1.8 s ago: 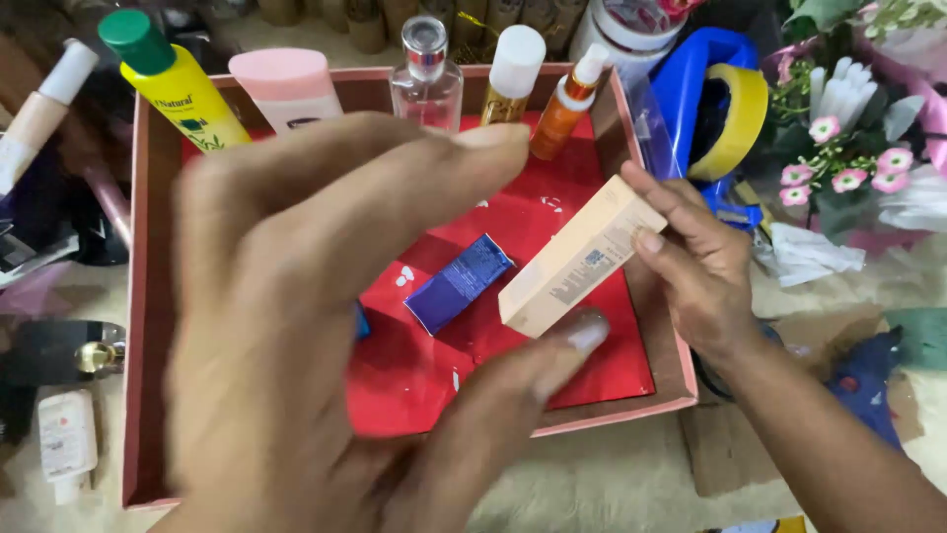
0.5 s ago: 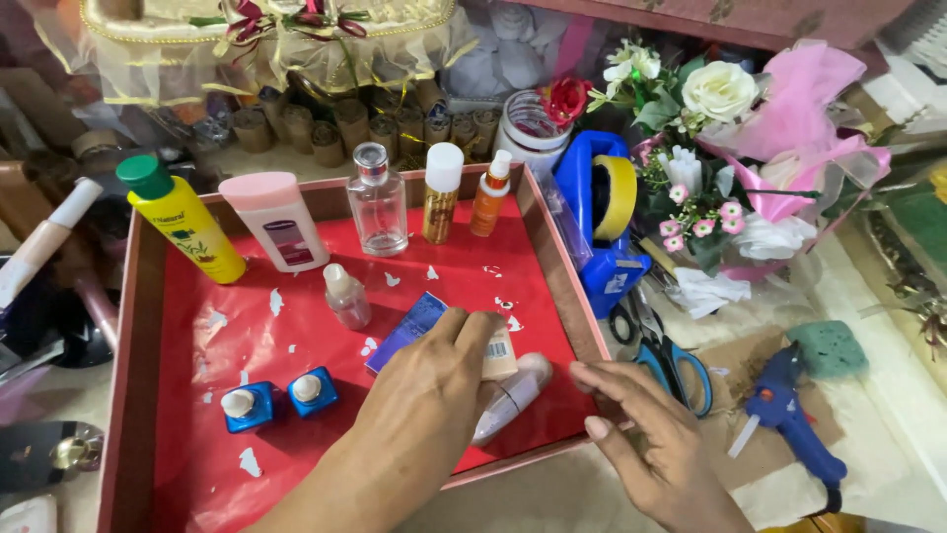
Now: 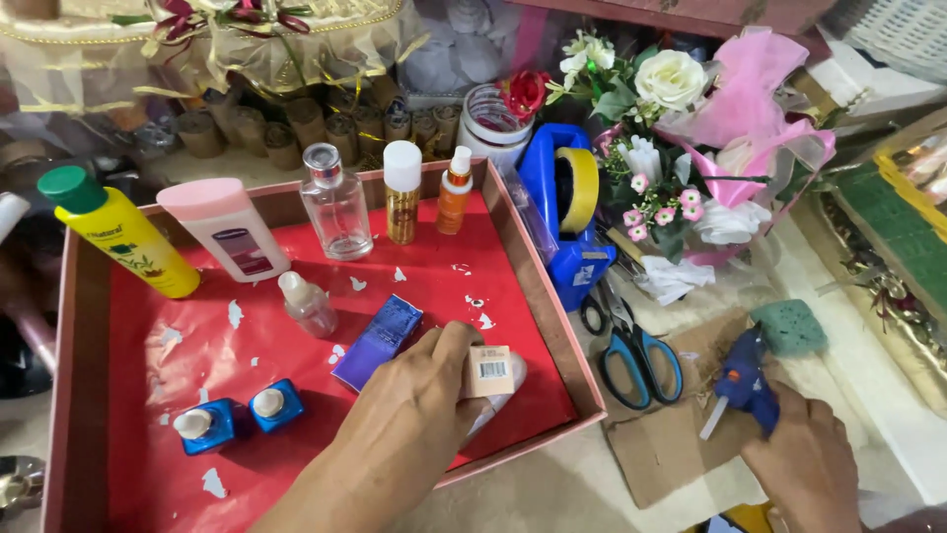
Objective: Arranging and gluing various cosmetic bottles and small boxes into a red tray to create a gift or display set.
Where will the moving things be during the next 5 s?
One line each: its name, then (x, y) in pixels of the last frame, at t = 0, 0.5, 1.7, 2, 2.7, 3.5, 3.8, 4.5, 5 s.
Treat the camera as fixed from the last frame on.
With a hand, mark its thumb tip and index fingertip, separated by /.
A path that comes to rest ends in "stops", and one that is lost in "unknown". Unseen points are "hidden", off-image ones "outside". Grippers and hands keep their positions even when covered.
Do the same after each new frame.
beige cosmetic carton: (482, 372) (498, 379) (498, 387) (500, 386) (497, 383) (495, 381) (494, 383) (487, 379) (489, 365)
blue hot glue gun: (744, 382) (808, 370) (677, 400) (680, 414) (698, 409) (678, 413) (672, 397) (659, 436) (766, 376)
left hand: (474, 406)/(469, 360) (485, 408)/(494, 365) (478, 414)/(498, 361) (476, 410)/(497, 361) (477, 410)/(495, 359) (472, 406)/(492, 356) (474, 410)/(495, 357) (470, 408)/(489, 359) (467, 395)/(485, 342)
right hand: (753, 427)/(777, 378) (790, 401)/(810, 375) (668, 436)/(676, 379) (703, 460)/(678, 381) (715, 452)/(692, 384) (705, 452)/(682, 384) (672, 434)/(672, 387) (664, 489)/(653, 419) (765, 417)/(783, 381)

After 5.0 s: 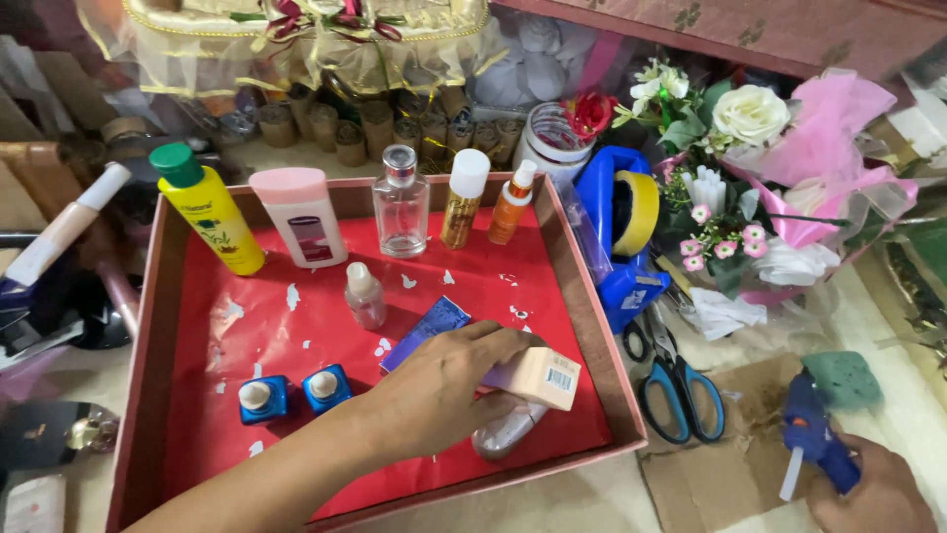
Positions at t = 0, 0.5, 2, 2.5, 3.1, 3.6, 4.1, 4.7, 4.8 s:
beige cosmetic carton: (536, 376) (538, 349) (267, 309) (144, 280) (176, 288) (210, 277) stops
blue hot glue gun: (811, 426) (791, 422) hidden hidden hidden hidden hidden hidden hidden
left hand: (512, 403)/(534, 352) (526, 393)/(512, 324) (306, 326)/(235, 188) (189, 305)/(136, 175) (198, 306)/(163, 231) (228, 299)/(198, 228) stops
right hand: (807, 470)/(829, 434) (800, 410)/(823, 355) (297, 244)/(277, 180) (337, 272)/(315, 204) (388, 250)/(373, 211) (395, 249)/(377, 219) (390, 252)/(375, 227) stops

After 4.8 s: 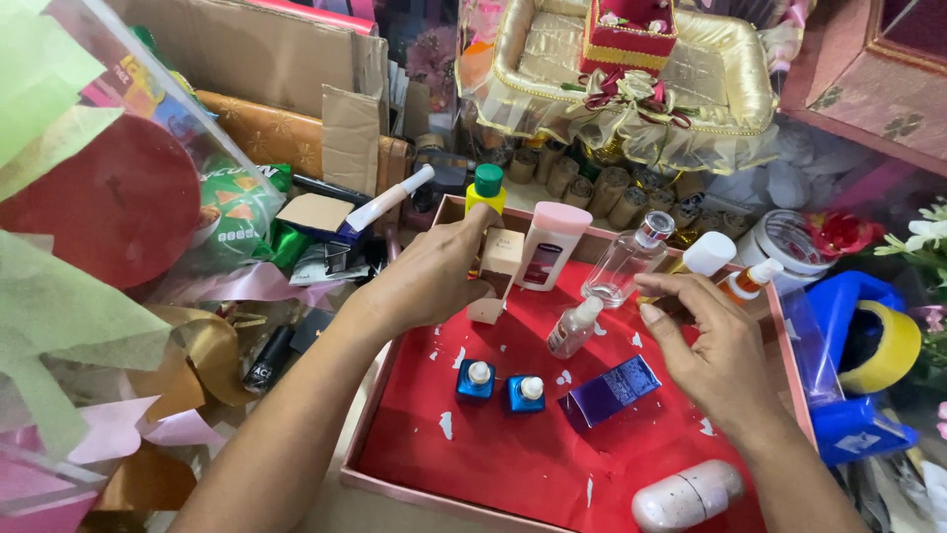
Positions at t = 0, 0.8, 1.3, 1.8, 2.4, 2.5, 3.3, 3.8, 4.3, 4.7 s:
left hand: (489, 295)/(490, 238) (482, 292)/(489, 243) (480, 290)/(487, 247) (478, 293)/(488, 242) (482, 299)/(492, 241) (486, 310)/(500, 233) (504, 285)/(479, 196) (628, 413)/(603, 361) outside outside
right hand: (646, 311)/(636, 282) (644, 310)/(633, 284) (641, 312)/(630, 284) (636, 316)/(624, 290) (633, 317)/(620, 291) (636, 318)/(620, 290) (664, 305)/(652, 278) (857, 383)/(843, 320) (767, 494)/(750, 438) (721, 507)/(709, 451)

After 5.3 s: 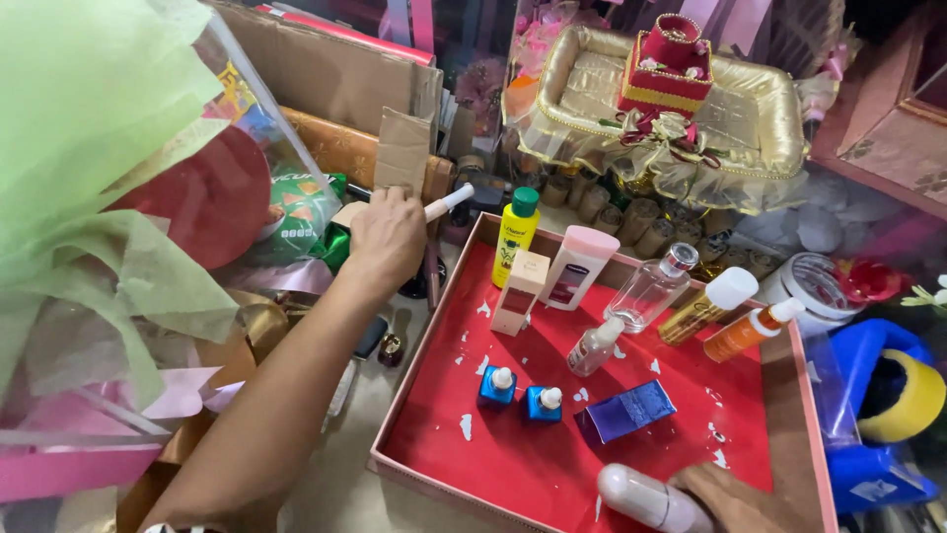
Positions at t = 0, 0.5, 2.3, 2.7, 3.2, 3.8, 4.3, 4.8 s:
black cosmetic carton: hidden hidden (386, 252) (452, 296) (644, 434) (668, 425) (719, 446) (697, 448)
pale pink capsule-shaped bottle: (656, 500) (622, 486) (615, 480) (614, 479) (596, 448) stops
peach makeup tube with white cap: (436, 209) (400, 287) (398, 298) stops
left hand: (415, 219)/(414, 212) (377, 309)/(369, 314) (387, 255)/(375, 227) (442, 295)/(450, 259) (614, 448)/(652, 390) (681, 451)/(710, 390) (715, 478)/(754, 403) (704, 471)/(722, 421)
right hand: outside/(670, 495) (631, 509)/(631, 475) (640, 504)/(629, 467) (621, 506)/(624, 462) (653, 509)/(661, 417) (663, 472)/(700, 414) (769, 477)/(750, 429) (764, 528)/(741, 434)

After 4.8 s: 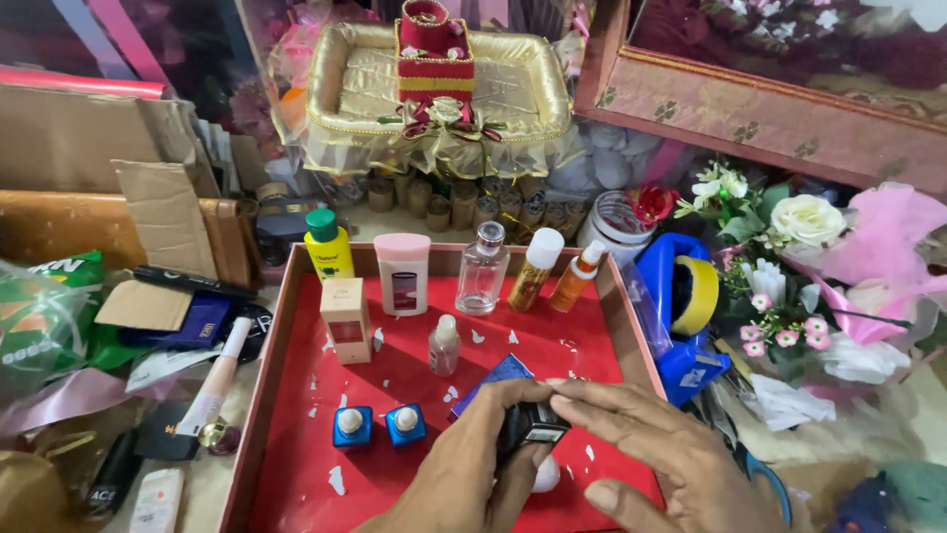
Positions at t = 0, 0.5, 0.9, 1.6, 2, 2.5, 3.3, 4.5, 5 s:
black cosmetic carton: (533, 425) (550, 444) (548, 441) (556, 445) (553, 443) (552, 448) (510, 445) (499, 447) (493, 450)
left hand: (539, 447)/(544, 391) (553, 465)/(561, 420) (554, 460)/(561, 420) (560, 466)/(568, 422) (556, 466)/(566, 421) (552, 439)/(565, 404) (489, 374)/(529, 396) (482, 387)/(518, 397) (481, 382)/(510, 396)
right hand: (595, 480)/(563, 396) (704, 331)/(711, 343) (710, 333)/(712, 357) (713, 371)/(710, 384) (702, 374)/(704, 390) (703, 374)/(710, 394) (659, 456)/(636, 459) (532, 432)/(512, 426) (523, 426)/(502, 408)

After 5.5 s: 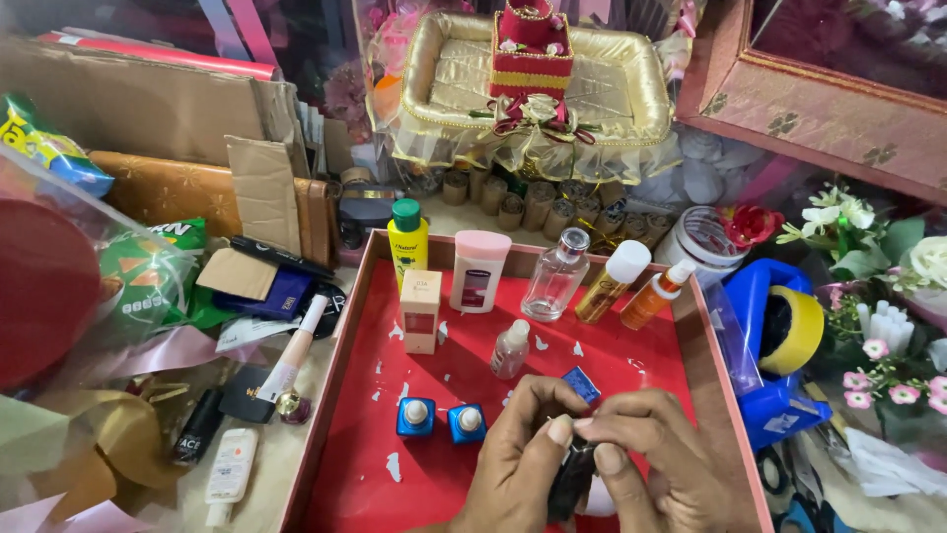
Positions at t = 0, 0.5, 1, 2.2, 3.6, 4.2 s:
black cosmetic carton: (571, 471) (579, 471) (544, 418) (601, 376) (639, 389) (639, 389)
purple-blue cosmetic carton: (579, 385) (579, 385) (579, 385) hidden (608, 432) (543, 410)
pale pink capsule-shaped bottle: (598, 497) (598, 497) (598, 497) (598, 497) (598, 497) (550, 488)
left hand: (565, 420)/(581, 412) (569, 430)/(584, 362) (520, 350)/(561, 348) (562, 373)/(617, 395) (599, 452)/(604, 368) (547, 436)/(528, 370)
right hand: (601, 440)/(579, 428) (587, 436)/(565, 381) (609, 404)/(591, 342) (626, 381)/(595, 338) (616, 441)/(584, 398) (570, 508)/(556, 461)

